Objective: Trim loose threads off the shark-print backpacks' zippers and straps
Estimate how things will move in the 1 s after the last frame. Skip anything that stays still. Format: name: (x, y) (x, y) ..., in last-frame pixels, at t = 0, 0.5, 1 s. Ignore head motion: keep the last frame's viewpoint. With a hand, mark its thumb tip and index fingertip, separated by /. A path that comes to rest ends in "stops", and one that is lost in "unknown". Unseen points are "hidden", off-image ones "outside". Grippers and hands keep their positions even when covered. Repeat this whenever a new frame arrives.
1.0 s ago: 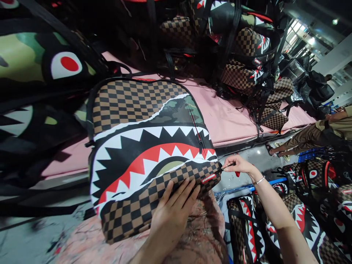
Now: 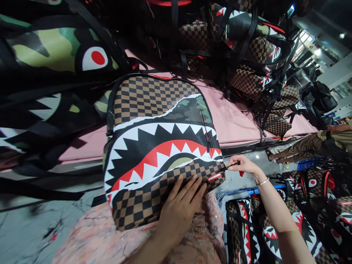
red-handled thread snips: (233, 166) (229, 169) (226, 171)
right hand: (228, 171)/(228, 169) (223, 175)/(222, 172) (220, 177)/(220, 175)

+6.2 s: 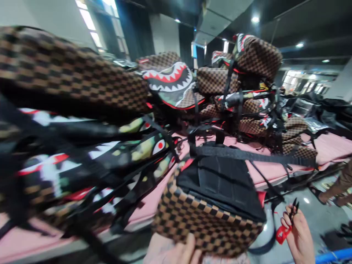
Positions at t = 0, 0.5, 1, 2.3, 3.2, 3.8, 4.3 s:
red-handled thread snips: (288, 221) (243, 245) (199, 246) (191, 237) (184, 210) (179, 225) (172, 230)
right hand: (294, 213)/(290, 208) (241, 231)/(241, 220) (207, 248)/(202, 246) (195, 234)/(189, 239) (177, 218)/(177, 213) (183, 224)/(181, 227) (174, 230)/(173, 231)

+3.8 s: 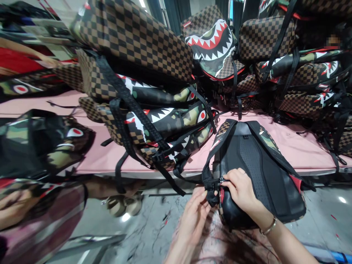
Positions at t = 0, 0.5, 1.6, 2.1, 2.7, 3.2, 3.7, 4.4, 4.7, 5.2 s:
checkered shark-print backpack: (254, 170) (253, 170) (253, 173) (253, 174) (251, 186) (250, 188) (247, 178) (246, 177) (245, 178) (242, 176)
red-handled thread snips: (222, 180) (217, 182) (214, 197) (215, 200) (236, 183) (228, 183) (233, 179) (232, 178) (233, 177) (229, 173)
left hand: (209, 192)/(210, 187) (208, 192)/(209, 188) (202, 196)/(201, 195) (207, 175)/(205, 162) (207, 197)/(209, 187) (211, 184)/(212, 176) (216, 178)/(212, 171) (218, 177)/(214, 171) (217, 178)/(214, 172) (214, 178)/(213, 172)
right hand: (225, 181)/(224, 182) (219, 183)/(217, 183) (203, 200)/(209, 201) (203, 202)/(209, 203) (226, 177)/(225, 181) (217, 171)/(223, 173) (233, 182)/(235, 183) (229, 181)/(230, 180) (228, 178)/(229, 178) (224, 176)/(226, 174)

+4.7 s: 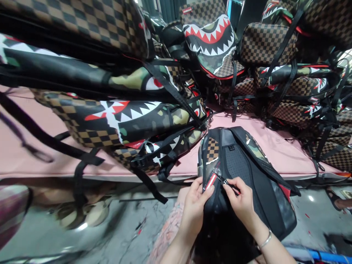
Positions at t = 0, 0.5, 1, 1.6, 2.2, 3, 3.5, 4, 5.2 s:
checkered shark-print backpack: (244, 187) (241, 186) (236, 190) (229, 185) (230, 189) (226, 184) (225, 185) (227, 191) (239, 189)
red-handled thread snips: (230, 186) (226, 181) (225, 168) (220, 163) (212, 170) (216, 160) (207, 165) (206, 171) (226, 185)
left hand: (214, 187)/(210, 180) (210, 188)/(208, 180) (204, 190)/(201, 173) (199, 187)/(201, 171) (201, 191)/(201, 171) (192, 185)/(198, 168) (194, 186)/(201, 169) (202, 190)/(205, 168) (221, 189)/(214, 164)
right hand: (226, 187)/(226, 187) (221, 185)/(222, 182) (222, 173)/(224, 169) (217, 168)/(218, 164) (208, 177)/(210, 173) (215, 161)/(212, 157) (207, 168)/(205, 164) (207, 173)/(204, 168) (230, 193)/(228, 185)

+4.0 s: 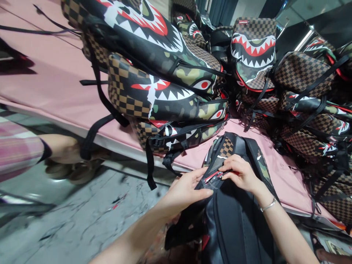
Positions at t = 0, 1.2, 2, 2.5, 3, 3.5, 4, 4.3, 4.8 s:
checkered shark-print backpack: (239, 203) (251, 206) (255, 209) (254, 209) (253, 209) (252, 209) (253, 204) stops
red-handled thread snips: (222, 175) (238, 196) (236, 198) (229, 218) (223, 214) (218, 211) (217, 204) (213, 199) (220, 221)
left hand: (216, 193)/(219, 171) (235, 200)/(230, 171) (238, 202)/(230, 172) (216, 188)/(209, 191) (161, 189)/(157, 197) (192, 196)/(193, 190) (181, 212)/(180, 222) (185, 214)/(180, 208) (199, 199)/(196, 196)
right hand: (222, 177)/(220, 171) (241, 206)/(240, 197) (238, 205)/(235, 196) (225, 198)/(225, 197) unknown

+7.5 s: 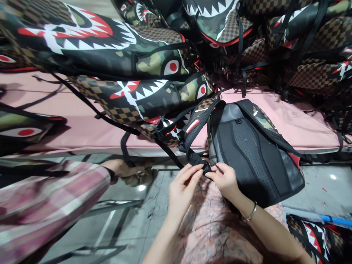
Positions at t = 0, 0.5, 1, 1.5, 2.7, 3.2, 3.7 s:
red-handled thread snips: (218, 169) (215, 171) (219, 171) (231, 171) (214, 172) (219, 167) (229, 176)
left hand: (202, 172)/(202, 168) (203, 172)/(200, 173) (201, 170)/(200, 169) (202, 168)/(201, 169) (203, 173)/(206, 173) (199, 164)/(201, 173) (208, 173)/(208, 173)
right hand: (206, 173)/(210, 173) (205, 174)/(209, 177) (217, 172)/(219, 173) (213, 173)/(216, 172) (204, 176)/(205, 175) (209, 175)/(212, 174) (227, 170)/(223, 167)

